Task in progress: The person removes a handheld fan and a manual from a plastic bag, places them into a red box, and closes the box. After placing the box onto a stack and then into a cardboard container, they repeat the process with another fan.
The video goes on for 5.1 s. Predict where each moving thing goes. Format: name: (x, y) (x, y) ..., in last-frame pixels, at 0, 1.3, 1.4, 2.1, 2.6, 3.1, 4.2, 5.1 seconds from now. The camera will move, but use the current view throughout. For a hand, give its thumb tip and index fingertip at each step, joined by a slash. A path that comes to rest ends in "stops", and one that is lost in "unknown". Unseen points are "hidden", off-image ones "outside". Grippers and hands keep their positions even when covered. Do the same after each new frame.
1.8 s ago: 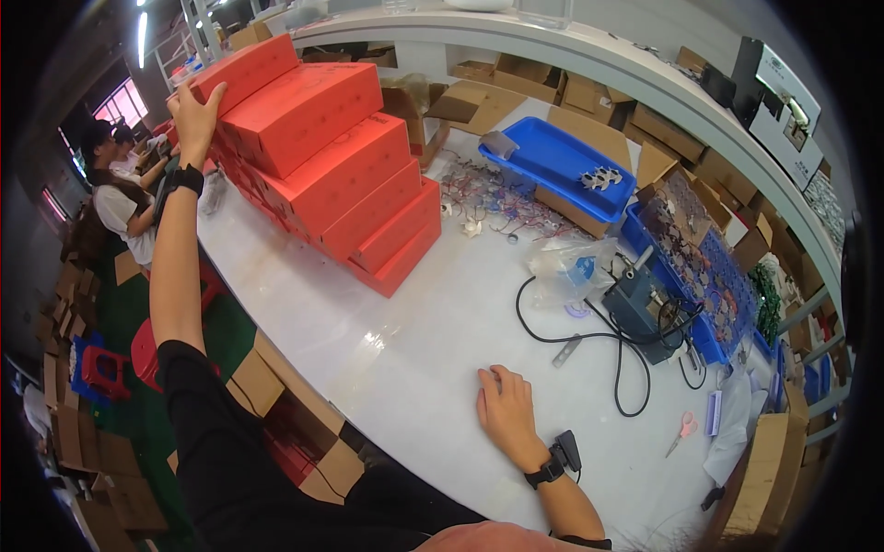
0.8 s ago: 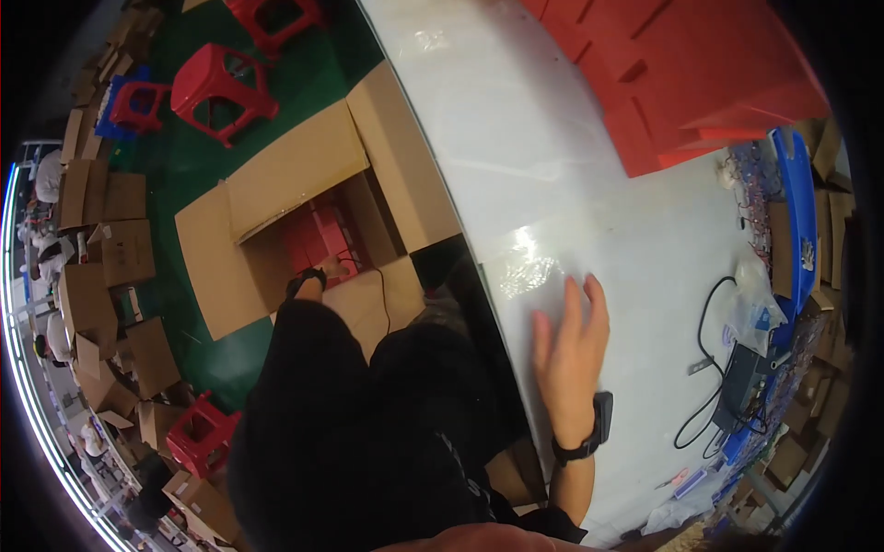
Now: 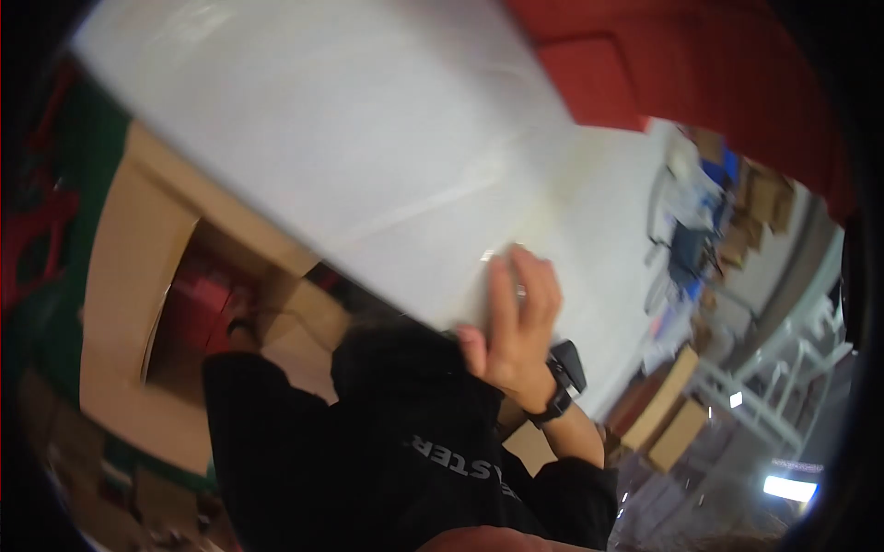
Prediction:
red handheld fan box with white label: hidden hidden (219, 296) (237, 276) (145, 320) (625, 351) (696, 288) (682, 279)
left hand: (242, 288)/(238, 292) (300, 272)/(286, 277) (260, 280)/(248, 288) (237, 263)/(225, 262) (135, 380)/(119, 354) (576, 336)/(584, 195) (664, 323)/(722, 302) (657, 304)/(707, 290)
right hand: (458, 324)/(498, 260) (456, 321)/(493, 259) (455, 327)/(494, 264) (421, 307)/(457, 249) (484, 367)/(538, 312) (629, 401)/(712, 324) (666, 316)/(701, 295) (657, 303)/(695, 281)

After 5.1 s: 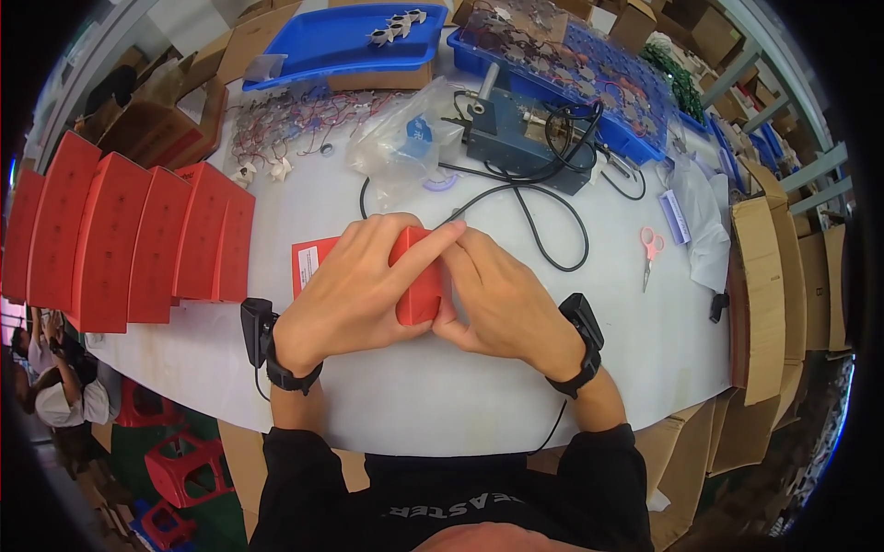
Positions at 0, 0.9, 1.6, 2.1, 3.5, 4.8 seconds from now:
red handheld fan box with white label: (387, 276) (392, 286) (373, 291) (374, 306) (403, 316) (412, 273)
left hand: (426, 313)/(457, 225) (414, 347)/(454, 237) (389, 360)/(431, 251) (382, 374)/(430, 268) (405, 399)/(466, 324) (454, 348)/(436, 307)
right hand: (449, 302)/(443, 236) (437, 329)/(448, 269) (426, 315)/(442, 290) (431, 318)/(435, 307) (453, 355)/(463, 276) (474, 306)/(477, 250)

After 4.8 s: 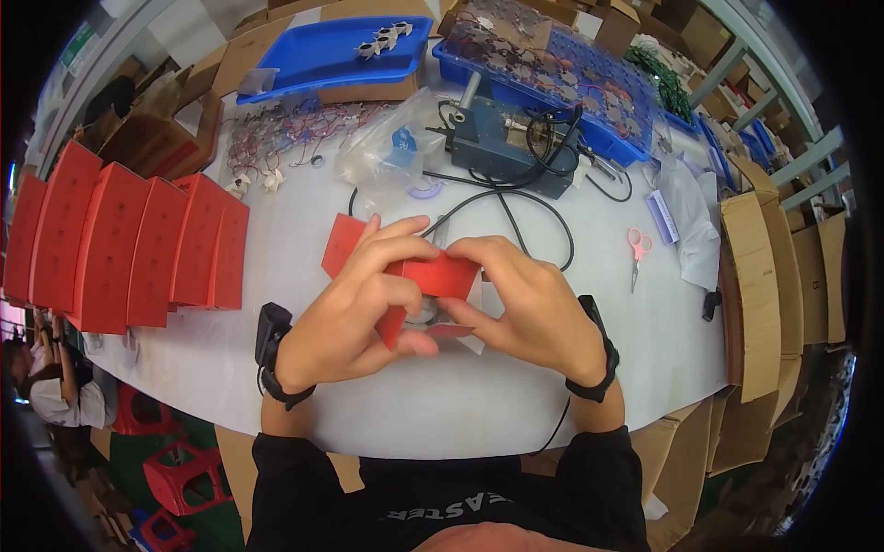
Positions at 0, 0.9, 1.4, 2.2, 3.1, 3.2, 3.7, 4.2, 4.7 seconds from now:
red handheld fan box with white label: (394, 276) (379, 298) (392, 284) (383, 275) (365, 296) (367, 295) (298, 245) stops
clear plastic tray: hidden (417, 317) hidden hidden hidden hidden (392, 292) (391, 303) (391, 304)
left hand: (435, 348)/(414, 306) (377, 387)/(412, 262) (428, 358)/(457, 244) (382, 317)/(398, 230) (372, 352)/(411, 252) (373, 348)/(411, 252) (314, 287)/(345, 219) (346, 316)/(377, 238) (344, 319)/(379, 246)
right hand: (456, 307)/(456, 253) (469, 275)/(456, 257) (466, 324)/(464, 295) (449, 292)/(452, 260) (404, 340)/(395, 331) (406, 339)/(398, 326) (445, 344)/(442, 329) (452, 330)/(435, 323) (452, 338)/(447, 333)

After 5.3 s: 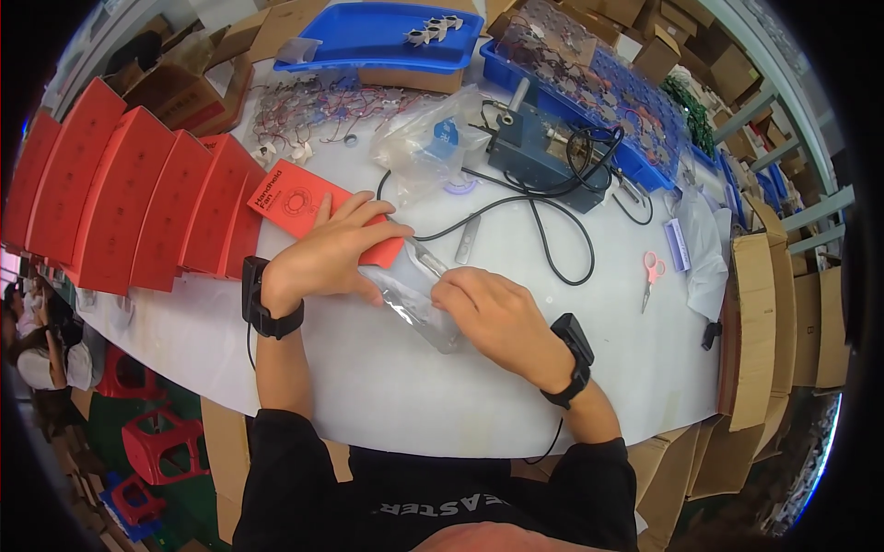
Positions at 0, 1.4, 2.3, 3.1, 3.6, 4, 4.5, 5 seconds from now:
white plastic bag: (412, 287) (458, 253) (348, 254) (341, 302) (324, 329) (330, 336) (340, 340) (332, 338)
grey handheld fan: hidden (472, 261) (391, 311) (401, 360) (383, 372) (390, 371) (394, 373) (389, 366)
left hand: (367, 305)/(408, 236) (423, 291)/(418, 192) (292, 160)/(306, 143) (353, 349)/(382, 317) (352, 333)/(361, 326) (357, 339)/(360, 318) (349, 385)/(363, 326) (349, 369)/(365, 341)
right hand: (452, 310)/(446, 302) (587, 215)/(562, 204) (403, 380)/(395, 306) (401, 384)/(378, 350) (387, 403)/(390, 362) (404, 398)/(417, 363) (432, 421)/(436, 378) (438, 422)/(418, 394)

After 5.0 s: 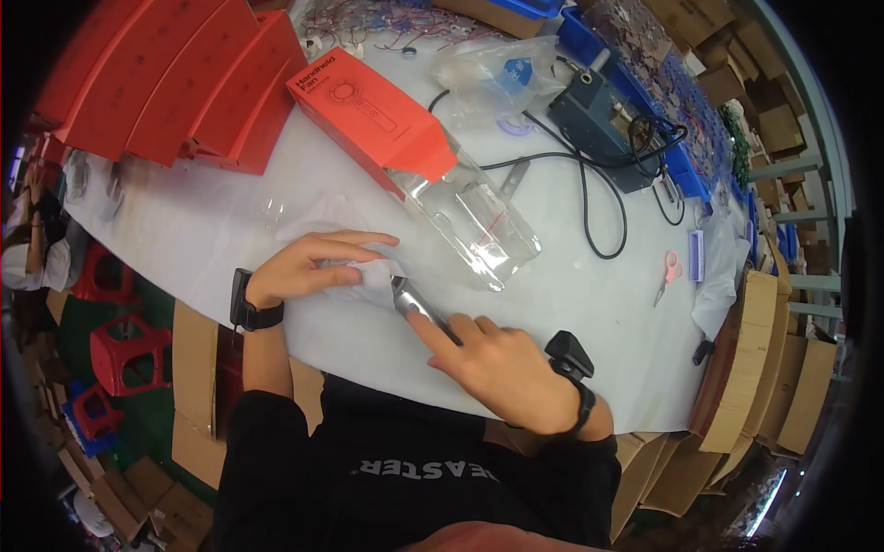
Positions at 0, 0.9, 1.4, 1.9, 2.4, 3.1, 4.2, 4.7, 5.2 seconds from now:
white plastic bag: (345, 251) (349, 246) (357, 247) (355, 247) (361, 240) (475, 298) (616, 268) (581, 320) (535, 259)
grey handheld fan: (405, 294) (404, 305) (402, 312) (402, 292) (398, 273) (482, 308) (621, 264) (589, 252) (551, 240)
left hand: (357, 289)/(382, 261) (363, 281)/(389, 263) (372, 275)/(396, 251) (374, 322)/(402, 254) (358, 263)/(390, 228) (465, 299)/(478, 251) (606, 315)/(618, 253) (609, 361)/(640, 293) (559, 187)/(579, 160)
right hand: (446, 366)/(433, 330) (461, 369)/(424, 332) (448, 378)/(411, 343) (450, 350)/(423, 314) (430, 328)/(419, 285) (500, 329)/(511, 260) (670, 265)/(655, 229) (697, 305)/(664, 306) (612, 226)/(609, 216)

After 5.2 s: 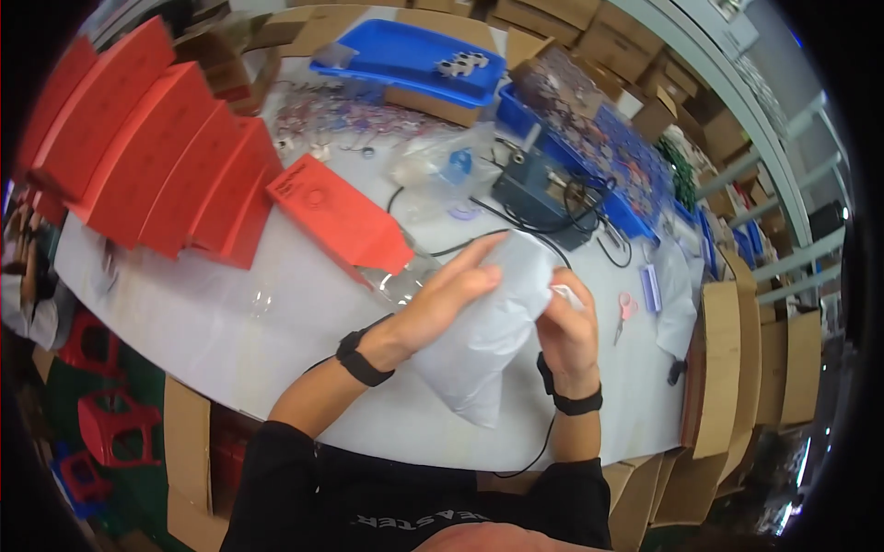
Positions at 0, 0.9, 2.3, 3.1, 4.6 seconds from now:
red handheld fan box with white label: (338, 218) (338, 218) (321, 204) (335, 216) (408, 256)
clear plastic tray: (403, 280) (403, 280) (421, 293) (424, 298) (494, 249)
white plastic bag: (483, 328) (425, 383) (420, 285) (420, 292) (476, 233)
grey handheld fan: (495, 310) (439, 377) hidden hidden hidden
left hand: (493, 268)/(512, 238) (480, 367)/(519, 328) (369, 249)/(399, 228) (380, 260)/(403, 222) (400, 179)/(400, 168)
right hand: (545, 290)/(542, 281) (503, 364)/(473, 356) (476, 329)/(444, 292) (443, 352)/(458, 286) (468, 338)/(562, 271)

